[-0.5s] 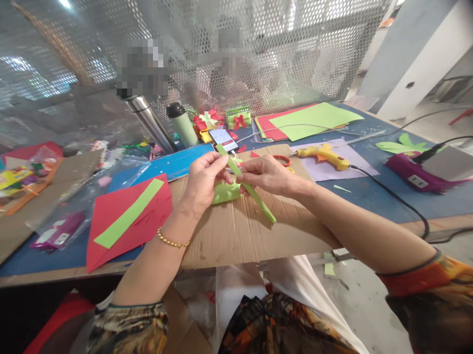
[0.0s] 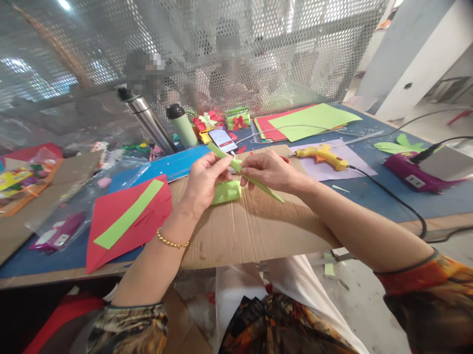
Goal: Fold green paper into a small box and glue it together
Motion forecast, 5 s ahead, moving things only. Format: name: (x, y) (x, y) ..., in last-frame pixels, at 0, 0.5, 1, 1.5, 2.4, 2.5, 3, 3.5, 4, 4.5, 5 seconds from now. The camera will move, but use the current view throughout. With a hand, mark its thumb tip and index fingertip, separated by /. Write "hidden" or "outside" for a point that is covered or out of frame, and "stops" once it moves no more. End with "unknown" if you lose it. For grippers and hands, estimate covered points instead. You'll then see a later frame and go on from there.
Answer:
narrow folded green paper strip: (245, 173) (219, 156) (223, 164) (235, 158) (236, 204) (247, 212) (246, 218) (253, 198) (262, 191) (254, 190) (221, 212)
left hand: (235, 158)/(229, 164) (217, 151)/(213, 159) (197, 139)/(189, 132) (237, 165)/(237, 175) (261, 174)/(257, 181) (263, 174)/(261, 180) (263, 175)/(254, 186) (244, 161)/(233, 181) (235, 160)/(236, 170) (238, 160)/(237, 168) (256, 177)/(246, 181)
right hand: (240, 173)/(243, 183) (241, 170)/(246, 179) (257, 164)/(260, 172) (243, 162)/(242, 153) (243, 153)/(262, 162) (241, 161)/(259, 167) (237, 166)/(253, 174) (232, 170)/(252, 182) (229, 175)/(250, 182) (230, 170)/(243, 181) (312, 138)/(320, 151)

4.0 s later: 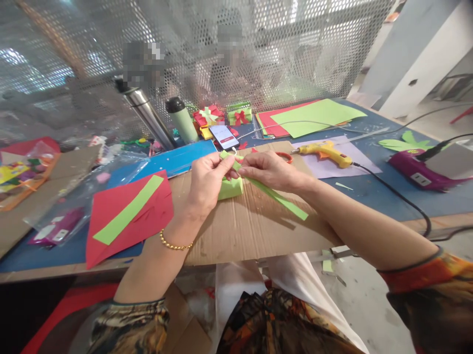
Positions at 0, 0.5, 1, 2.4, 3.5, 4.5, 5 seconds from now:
narrow folded green paper strip: (265, 188) (256, 187) (223, 208) (251, 181) (200, 199) (200, 204) (200, 203)
yellow hot glue gun: (324, 150) (324, 150) (324, 150) (340, 129) (299, 155) (298, 160) (298, 160)
left hand: (237, 155)/(238, 166) (240, 155)/(239, 163) (258, 173)/(248, 177) (255, 184)/(257, 180) (252, 182)/(249, 183) (254, 186)/(249, 191) (255, 185)/(249, 192)
right hand: (231, 170)/(252, 178) (232, 165)/(245, 178) (316, 133)/(325, 147) (334, 156)/(336, 149) (305, 169)/(306, 183) (302, 176)/(315, 186) (302, 176)/(315, 182)

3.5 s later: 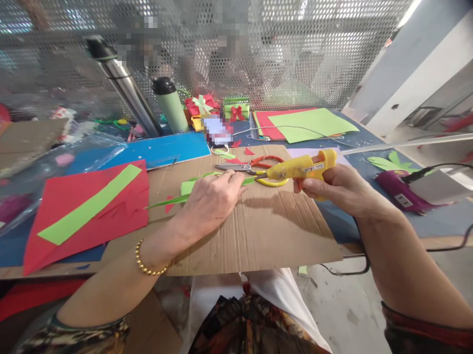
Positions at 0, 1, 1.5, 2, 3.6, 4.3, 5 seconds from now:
narrow folded green paper strip: (181, 200) (181, 205) (181, 204) (181, 204) (179, 205) (243, 178) (176, 186)
yellow hot glue gun: (302, 167) (298, 172) (298, 172) (296, 173) (316, 162) (333, 144) (320, 158)
left hand: (242, 186)/(238, 186) (244, 191)/(238, 195) (245, 190)/(237, 196) (245, 189)/(238, 197) (248, 189)/(245, 184) (247, 183)/(246, 196) (187, 108)/(202, 135)
right hand: (301, 180)/(297, 193) (295, 186)/(306, 197) (295, 187)/(306, 193) (293, 187)/(303, 194) (302, 176)/(315, 192) (315, 155)/(315, 172) (310, 161)/(318, 169)

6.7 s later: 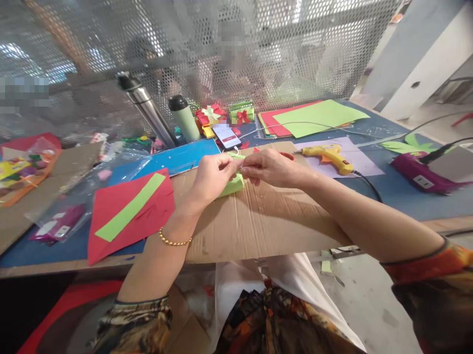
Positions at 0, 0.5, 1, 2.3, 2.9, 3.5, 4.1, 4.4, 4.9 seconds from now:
narrow folded green paper strip: (239, 169) (317, 169) (286, 128) (281, 132) (293, 117) (269, 128) (233, 104) (221, 102) (223, 122)
yellow hot glue gun: (329, 155) (329, 155) (329, 155) (329, 155) (329, 155) (329, 155) (326, 154) (325, 138) (284, 141)
small green paper box: (232, 186) (232, 186) (232, 186) (236, 180) (228, 189) (220, 189) stops
left hand: (249, 156)/(234, 178) (240, 169)/(236, 177) (239, 154)/(236, 164) (240, 194)/(245, 162) (245, 177)/(241, 161) (246, 173)/(243, 172) (231, 157)/(231, 157) (230, 157)/(228, 154) (228, 161)/(227, 163)
right hand: (242, 171)/(251, 181) (246, 165)/(253, 174) (231, 160)/(244, 173) (245, 169)/(255, 175) (245, 155)/(258, 162) (251, 173)/(270, 179) (323, 159)/(337, 165) (324, 145)/(327, 151) (274, 158)/(285, 166)

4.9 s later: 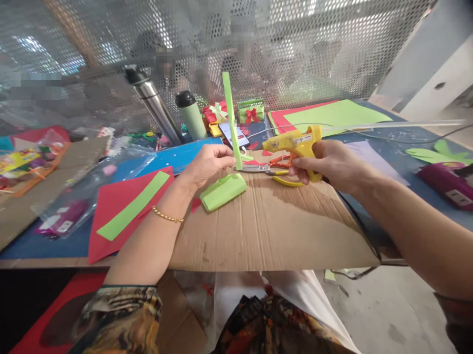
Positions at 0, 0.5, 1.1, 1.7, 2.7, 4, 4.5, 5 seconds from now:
narrow folded green paper strip: (232, 121) (242, 124) (247, 127) (249, 128) (249, 127) (247, 127) (246, 129) (246, 117)
yellow hot glue gun: (297, 145) (295, 160) (289, 163) (289, 163) (287, 166) (291, 162) (313, 142) (352, 151)
left hand: (235, 163)/(233, 165) (243, 170)/(238, 174) (245, 171)/(242, 176) (247, 172)/(243, 176) (246, 172)/(242, 177) (245, 172)/(241, 177) (244, 170)/(240, 175) (239, 164)/(236, 169)
right hand: (285, 162)/(297, 171) (285, 175)/(309, 189) (281, 178)/(308, 194) (280, 177)/(309, 191) (281, 178)/(303, 194) (283, 175)/(308, 185) (299, 153)/(307, 170) (340, 156)/(356, 166)

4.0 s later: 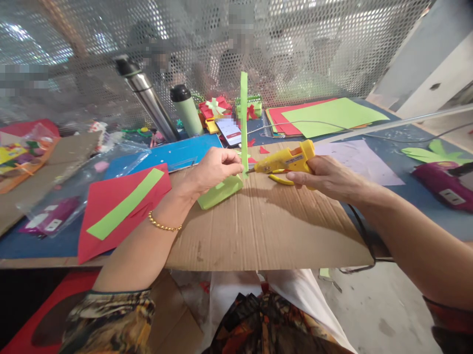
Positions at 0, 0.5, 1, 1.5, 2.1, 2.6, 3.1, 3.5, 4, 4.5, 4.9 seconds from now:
narrow folded green paper strip: (244, 123) (243, 125) (243, 113) (274, 115) (310, 112) (312, 116) (309, 121) (334, 113) (319, 119) stops
yellow hot glue gun: (288, 159) (311, 139) (351, 150) stops
small green paper box: (220, 193) (220, 193) (220, 193) (220, 193) (220, 193) (229, 184) (233, 182) (237, 174) (243, 173) stops
left hand: (242, 170)/(238, 174) (241, 168)/(236, 172) (236, 162)/(233, 167) (252, 171)/(248, 177) (240, 159)/(239, 163) (239, 197)/(234, 156) (236, 196)/(239, 161) (246, 185)/(243, 163) (248, 185)/(247, 162) (248, 184)/(248, 161) (249, 185)/(250, 160)
right hand: (280, 173)/(306, 183) (297, 151)/(305, 168) (338, 154)/(354, 165) (258, 161)/(271, 170) (260, 151)/(278, 164) (264, 151)/(275, 163) (265, 153)/(273, 166) (271, 144)/(277, 162) (265, 154)/(271, 171) (266, 155)/(272, 172) (265, 158)/(271, 176)

